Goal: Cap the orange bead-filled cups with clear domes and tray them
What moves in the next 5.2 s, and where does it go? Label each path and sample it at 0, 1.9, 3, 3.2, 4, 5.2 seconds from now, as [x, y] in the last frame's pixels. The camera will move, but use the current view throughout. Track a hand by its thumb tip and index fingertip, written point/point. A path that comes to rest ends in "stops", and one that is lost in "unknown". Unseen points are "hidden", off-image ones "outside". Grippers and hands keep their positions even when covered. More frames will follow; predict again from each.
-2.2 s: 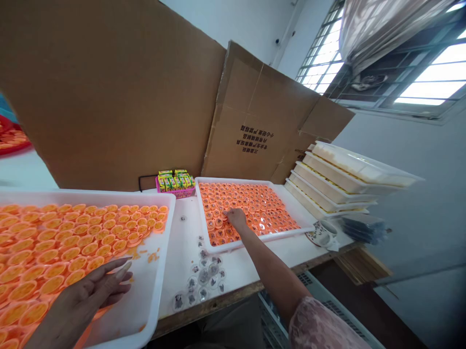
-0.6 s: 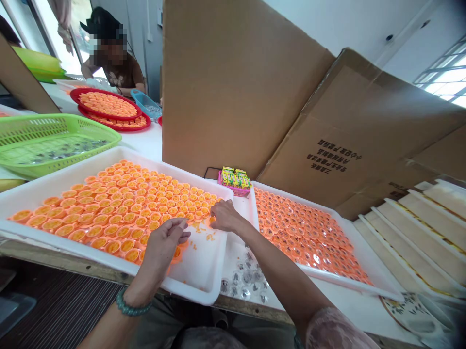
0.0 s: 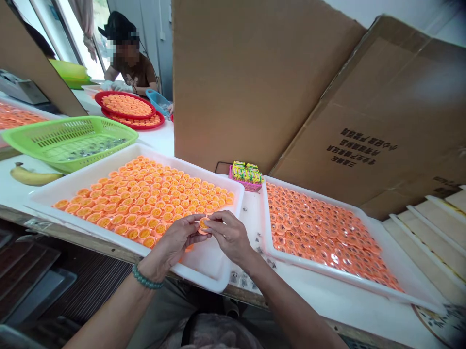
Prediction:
clear plastic dome: hidden hidden [244, 230] [236, 236] [219, 227] [201, 220]
right hand: [211, 228]/[203, 225] [245, 218]/[242, 217] [245, 233]/[244, 224] [239, 232]/[242, 225] [221, 224]/[224, 223] [204, 218]/[203, 218]

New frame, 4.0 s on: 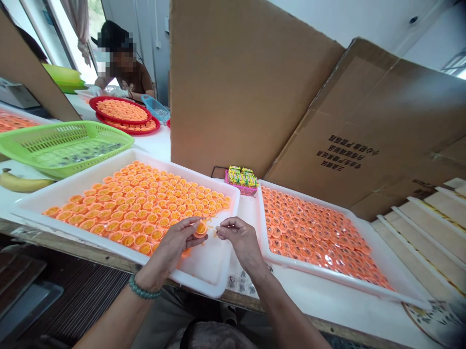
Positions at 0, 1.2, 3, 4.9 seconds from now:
orange bead-filled cup: [200, 230] [198, 227] [200, 228] [295, 228]
clear plastic dome: [216, 231] [198, 224] [201, 225] [295, 226]
right hand: [218, 228]/[221, 227] [201, 223]/[200, 222] [199, 240]/[202, 216] [297, 226]/[299, 233]

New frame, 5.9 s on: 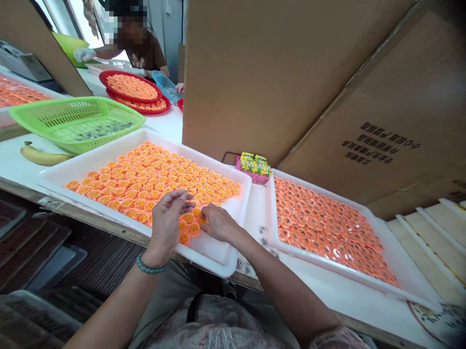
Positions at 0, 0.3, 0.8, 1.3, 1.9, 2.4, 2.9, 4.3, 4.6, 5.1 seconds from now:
orange bead-filled cup: [202, 219] [203, 220] [209, 214] [205, 211] [206, 213] [215, 214] [215, 221] [215, 218] stops
clear plastic dome: hidden hidden hidden hidden hidden hidden [247, 247] [241, 220] [226, 214] [216, 214]
left hand: [186, 194]/[187, 193] [188, 195]/[188, 194] [207, 206]/[209, 204] [206, 205]/[209, 204] [206, 211]/[209, 204] [209, 205]/[213, 204] [221, 214]/[215, 213] [217, 209]/[218, 210] stops
right hand: [201, 225]/[202, 219] [201, 225]/[201, 218] [210, 218]/[205, 205] [215, 226]/[208, 216] [219, 231]/[212, 220] [259, 235]/[253, 228] [248, 252]/[242, 246] [242, 222]/[239, 215] [228, 216]/[227, 211] [220, 217]/[218, 214]

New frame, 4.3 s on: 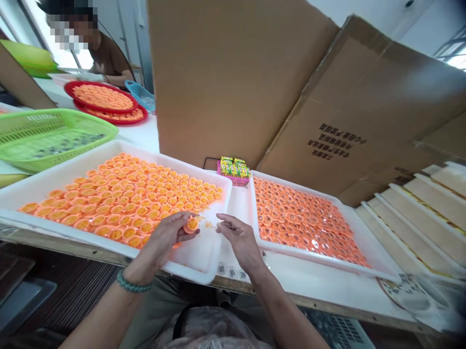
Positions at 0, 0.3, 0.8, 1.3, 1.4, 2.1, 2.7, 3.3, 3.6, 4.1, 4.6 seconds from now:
clear plastic dome: [218, 224] [202, 220] [193, 221] stops
left hand: [194, 215]/[196, 216] [191, 215]/[195, 216] [191, 216]/[196, 219] [197, 220]/[198, 217] [197, 219]/[197, 217] [198, 221]/[195, 220] [198, 222]/[194, 218] [198, 221]/[195, 218] [196, 222]/[191, 220] [198, 224]/[192, 214] [199, 225]/[199, 215]
right hand: [219, 226]/[216, 219] [205, 221]/[203, 216] [197, 223]/[194, 220] [202, 218]/[193, 214] [198, 228]/[194, 212] [197, 230]/[187, 216] [196, 230]/[189, 216] [195, 231]/[188, 213] [192, 232]/[189, 213] [193, 236]/[193, 216] [199, 231]/[193, 215]

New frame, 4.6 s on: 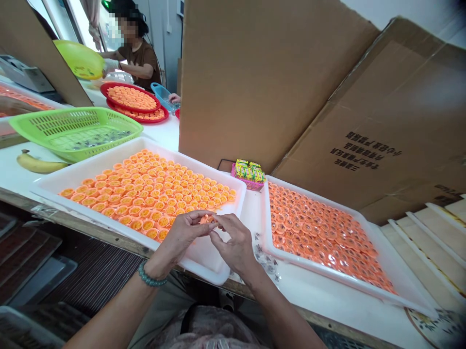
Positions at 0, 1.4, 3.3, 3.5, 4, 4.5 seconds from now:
orange bead-filled cup: [208, 222] [210, 224] [297, 232] [295, 229] hidden hidden
clear plastic dome: [209, 220] [212, 223] [297, 230] [295, 227] hidden hidden
orange bead-filled cup: hidden hidden [192, 236] [192, 236] [189, 236] [207, 223]
left hand: [217, 225]/[216, 215] [218, 224]/[214, 210] [206, 212]/[201, 209] [190, 203]/[189, 201] [168, 203]/[175, 198] [197, 208]/[198, 203]
right hand: [216, 231]/[211, 215] [215, 231]/[212, 213] [293, 228]/[297, 234] [290, 219]/[292, 218] [194, 243]/[188, 234] [206, 226]/[206, 223]

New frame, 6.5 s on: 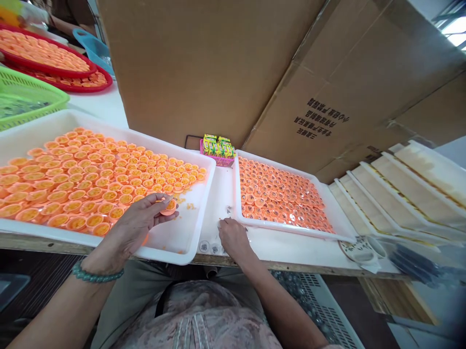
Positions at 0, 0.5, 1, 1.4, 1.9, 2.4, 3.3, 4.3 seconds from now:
clear plastic dome: [220, 224] [224, 223] [189, 206] [176, 206] [175, 202] [178, 199] [170, 201] [168, 206]
right hand: [223, 229]/[219, 229] [222, 224]/[220, 211] [189, 214]/[184, 198] [175, 212]/[173, 202] [177, 205]/[178, 200] [179, 197]/[183, 193] [180, 199]/[172, 199] [172, 215]/[162, 199]

